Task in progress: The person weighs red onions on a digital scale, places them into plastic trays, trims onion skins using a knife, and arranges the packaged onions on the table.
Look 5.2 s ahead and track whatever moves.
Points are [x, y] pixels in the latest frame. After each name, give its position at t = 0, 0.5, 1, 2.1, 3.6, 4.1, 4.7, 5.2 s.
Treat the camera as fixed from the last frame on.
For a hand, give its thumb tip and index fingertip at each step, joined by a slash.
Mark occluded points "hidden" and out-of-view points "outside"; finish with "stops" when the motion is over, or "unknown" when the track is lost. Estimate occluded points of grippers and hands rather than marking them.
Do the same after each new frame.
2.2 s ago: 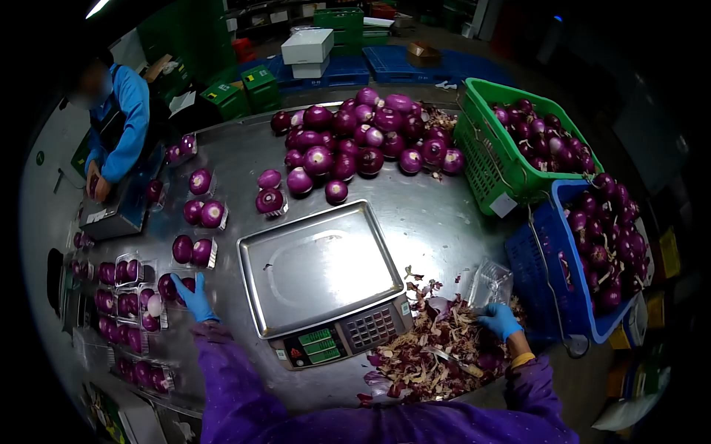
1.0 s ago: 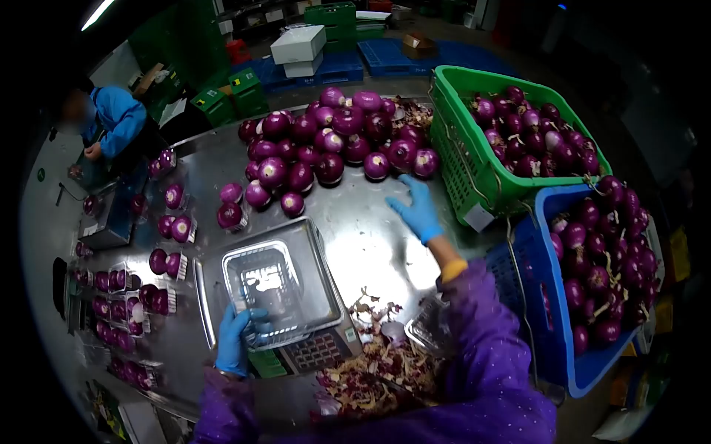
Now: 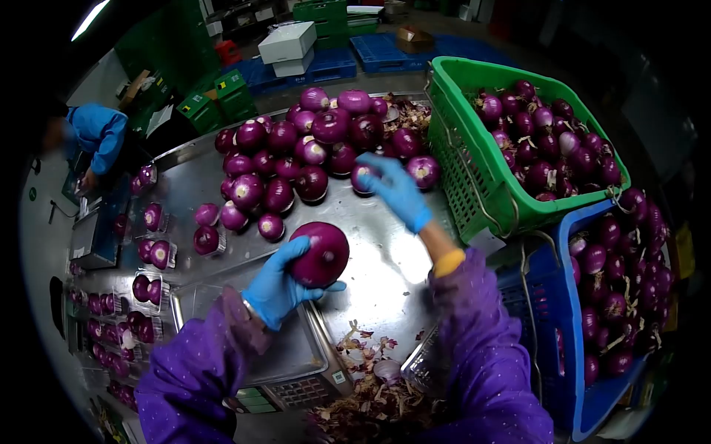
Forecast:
clear plastic tray: [199, 370] [176, 388] stops
large light purple onion: [318, 254] [215, 347] [240, 337] [168, 392] stops
large red onion: [422, 172] [421, 177] [405, 188] [207, 317] [178, 384] stops
stack of clear plastic trays: [424, 362] [424, 362] [424, 362] [424, 362] [424, 362] [456, 368] [359, 417] [388, 401]
left hand: [301, 237]/[324, 239] [213, 375]/[179, 329] [235, 370]/[207, 328] [214, 374]/[177, 348] [153, 387]/[141, 378] [181, 384]/[166, 365] [350, 396]/[389, 392] [382, 388]/[414, 387]
right hand: [359, 181]/[362, 159] [420, 174]/[422, 148] [391, 191]/[416, 171] [206, 322]/[193, 282] [223, 393]/[221, 375] [433, 384]/[441, 379] [369, 428]/[367, 419] [394, 423]/[392, 409]

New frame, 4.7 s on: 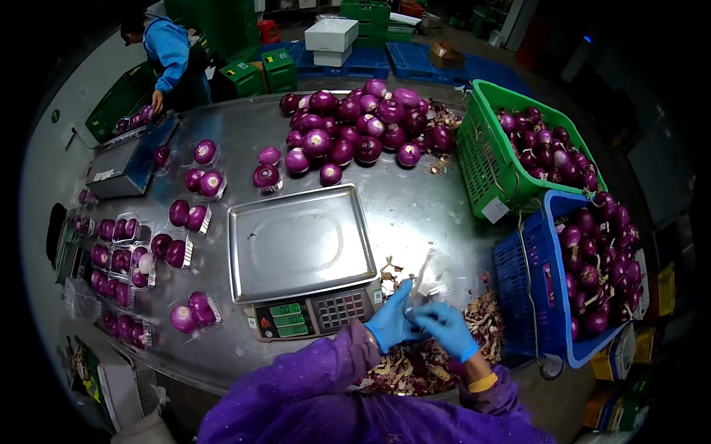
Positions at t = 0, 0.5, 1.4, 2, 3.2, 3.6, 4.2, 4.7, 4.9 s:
clear plastic tray: hidden hidden [503, 236] [275, 252] [275, 252] [275, 252] [275, 252] [267, 251] [267, 251]
round purple onion: [317, 144] [317, 144] [317, 144] [317, 144] [310, 125] [299, 130] [243, 234] stops
large red onion: [341, 152] [341, 152] [341, 152] [341, 152] [366, 171] [376, 181] [271, 250] [262, 257] [260, 268]
stack of clear plastic trays: [425, 289] [437, 287] [441, 296] hidden hidden [432, 284] stops
left hand: [410, 284]/[428, 297] [424, 293]/[444, 299] [419, 286]/[427, 294] [274, 282]/[282, 269] [323, 145]/[334, 137] [300, 152]/[298, 118] [247, 255]/[249, 213] [254, 241]/[250, 212] [257, 230]/[247, 210]
right hand: [418, 320]/[415, 314] [432, 324]/[429, 313] [528, 256]/[523, 256] [348, 183]/[350, 167] [363, 186]/[369, 156] [379, 193]/[379, 166] [279, 270]/[266, 225] [270, 278]/[260, 232] [268, 283]/[255, 242]

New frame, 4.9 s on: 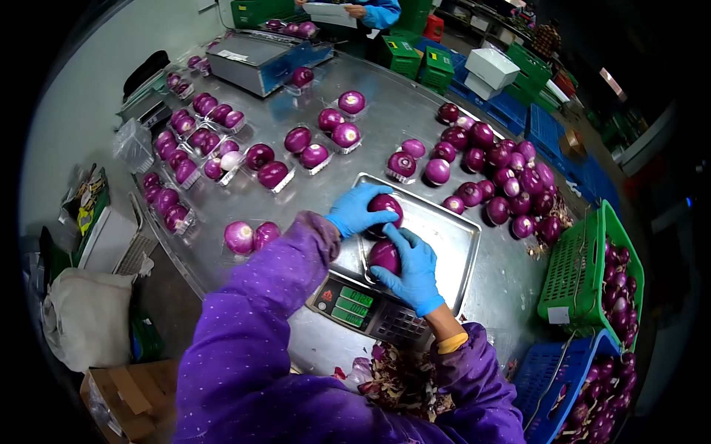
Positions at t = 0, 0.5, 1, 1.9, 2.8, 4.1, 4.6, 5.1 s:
clear plastic tray: [252, 240] [252, 240] [252, 240] [282, 179] stops
large light purple onion: [239, 236] [239, 236] [239, 236] [271, 172] stops
large red onion: [267, 235] [267, 235] [267, 235] [294, 182] stops
clear plastic tray: [383, 239] [374, 249] [244, 295] [249, 199] stops
round purple onion: [384, 212] [355, 222] [226, 282] [239, 191] stops
large red onion: [386, 258] [374, 266] [253, 303] [258, 202] [252, 202] stops
clear plastic tray: hidden hidden hidden hidden hidden [544, 347] [390, 245] [390, 245]
stack of clear plastic trays: [482, 348] [482, 348] [482, 348] [482, 348] [472, 361] [480, 371] [465, 362] [465, 362]
left hand: [392, 217]/[389, 190] [367, 233]/[356, 200] [238, 294]/[209, 269] [270, 211]/[247, 181] [466, 347]/[469, 365] [458, 351]/[450, 370] [413, 352]/[422, 350] [434, 181]/[453, 163]
right hand: [375, 272]/[390, 229] [375, 272]/[403, 242] [257, 307]/[265, 275] [488, 314]/[489, 310] [440, 381]/[442, 374] [527, 386]/[532, 383] [484, 245]/[495, 230] [485, 216]/[511, 196]

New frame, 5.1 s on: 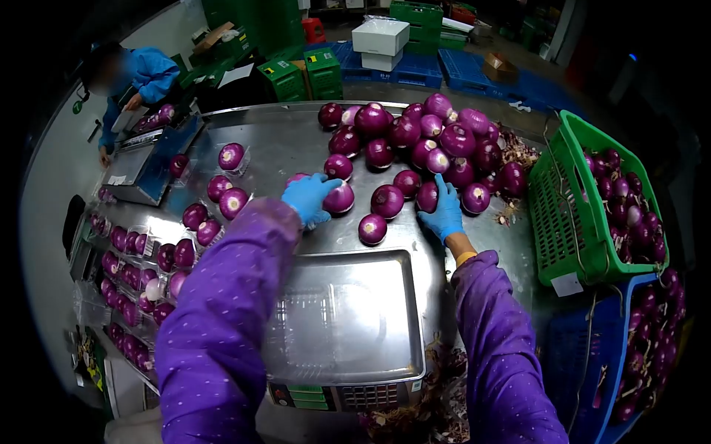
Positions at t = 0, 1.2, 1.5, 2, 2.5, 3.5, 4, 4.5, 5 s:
clear tray with two dark onions: [176, 255] [176, 255] [176, 255] [176, 255] [176, 255] [176, 255] [176, 255] [165, 243] [162, 218]
clear plastic tray: [193, 289] [193, 289] [193, 289] [193, 289] [193, 289] [193, 289] [193, 289] [203, 266] [214, 258]
large light purple onion: [179, 285] [179, 285] [179, 285] [179, 285] [179, 285] [179, 285] [179, 285] [189, 258] [206, 246]
large red onion: [202, 289] [202, 289] [202, 289] [202, 289] [202, 289] [202, 289] [202, 289] [213, 273] [221, 270]
clear plastic tray: [176, 322] [176, 322] [176, 322] [176, 322] [176, 322] [176, 322] [176, 322] [180, 279] [183, 235]
round purple onion: [164, 314] [164, 314] [164, 314] [164, 314] [164, 314] [164, 314] [164, 314] [170, 274] [174, 233]
large red onion: [182, 325] [182, 325] [182, 325] [182, 325] [182, 325] [182, 325] [182, 325] [186, 283] [189, 235]
clear plastic tray: [309, 330] [309, 330] [309, 330] [309, 330] [311, 322] [196, 395] [174, 345] [177, 309] [178, 265]
light purple onion: [337, 196] [247, 314] [277, 315] [269, 329] [281, 311] [172, 395] [155, 342] [161, 307] [164, 266]
large dark red onion: [430, 196] [297, 354] [296, 359] [296, 359] [311, 350] [204, 400] [181, 349] [186, 310] [188, 263]
left hand: [325, 219]/[339, 183] [258, 338]/[238, 279] [285, 326]/[283, 273] [188, 337]/[194, 311] [291, 331]/[278, 293] [211, 407]/[168, 390] [189, 356]/[154, 334] [193, 314]/[158, 297] [193, 266]/[163, 254]
right hand: [419, 214]/[440, 173] [301, 376]/[281, 327] [409, 372]/[408, 347] [440, 402]/[437, 380] [283, 330]/[301, 286] [179, 399]/[169, 370] [223, 405]/[224, 385] [224, 395]/[229, 375] [262, 397]/[264, 379]

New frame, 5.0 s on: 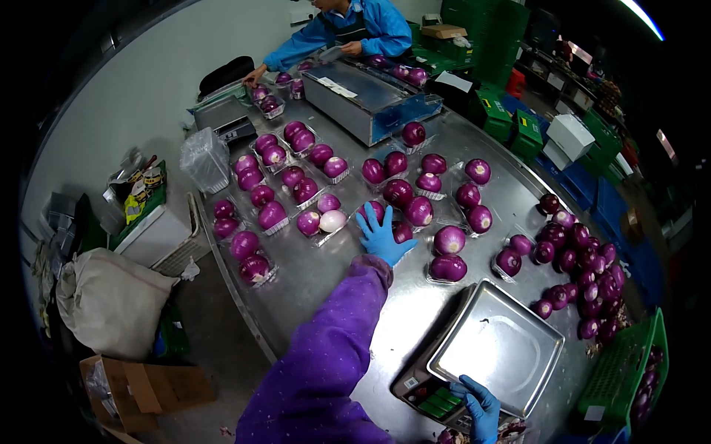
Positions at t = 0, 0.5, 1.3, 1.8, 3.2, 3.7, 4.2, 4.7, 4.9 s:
clear plastic tray: [449, 255] [451, 251] [460, 228] stops
large light purple onion: [449, 241] [451, 237] [460, 214] stops
large red onion: [448, 269] [451, 262] [459, 238] stops
clear plastic tray: hidden hidden hidden hidden hidden [528, 440] outside [513, 379] [508, 356]
left hand: [416, 243]/[389, 208] [446, 299]/[461, 280] [441, 272]/[444, 254] [520, 379]/[528, 357] outside [530, 442]/[530, 441] [524, 440]/[522, 439] outside [522, 435]/[523, 422]
right hand: [466, 395]/[464, 381] [479, 417]/[477, 404] [555, 429]/[553, 422] outside outside outside outside [539, 418]/[543, 405] [574, 349]/[585, 331]

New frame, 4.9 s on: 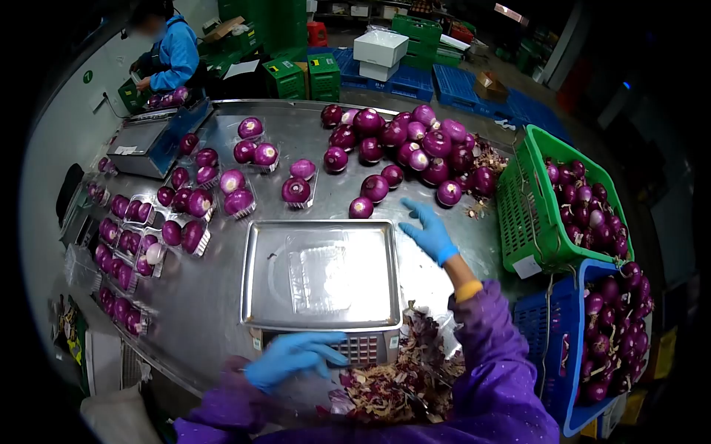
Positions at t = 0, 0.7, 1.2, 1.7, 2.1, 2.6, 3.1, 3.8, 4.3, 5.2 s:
clear plastic tray: [318, 279] [318, 279] [318, 279] [318, 279] [318, 279] [318, 279] [318, 279] [318, 279] [233, 301] [183, 279]
small red onion with pale root: [361, 209] [363, 204] [339, 175] [311, 253] [326, 254] [326, 254] [326, 254] [326, 254] [223, 280] [176, 269]
small dark red onion: [392, 175] [403, 183] [386, 228] [315, 288] [315, 288] [315, 288] [315, 288] [315, 288] [232, 316] [188, 284]
small pale purple onion: [418, 160] [418, 160] [418, 160] [418, 160] [418, 157] [413, 177] [302, 256] [300, 262] [202, 297] [170, 280]
left hand: [323, 358]/[340, 339] [372, 217]/[356, 199] [348, 192]/[346, 165] [307, 270]/[328, 235] [295, 258]/[299, 230] [267, 273]/[269, 250] [284, 301]/[274, 268] [261, 248]/[265, 237] [199, 299]/[198, 277] [159, 273]/[153, 273]
right hand: [401, 226]/[404, 201] [400, 195]/[405, 170] [387, 250]/[391, 204] [350, 276]/[342, 256] [408, 155]/[432, 155] [408, 175]/[414, 177] [306, 276]/[297, 232] [365, 281]/[365, 272] [225, 318]/[250, 284] [450, 358]/[450, 350]

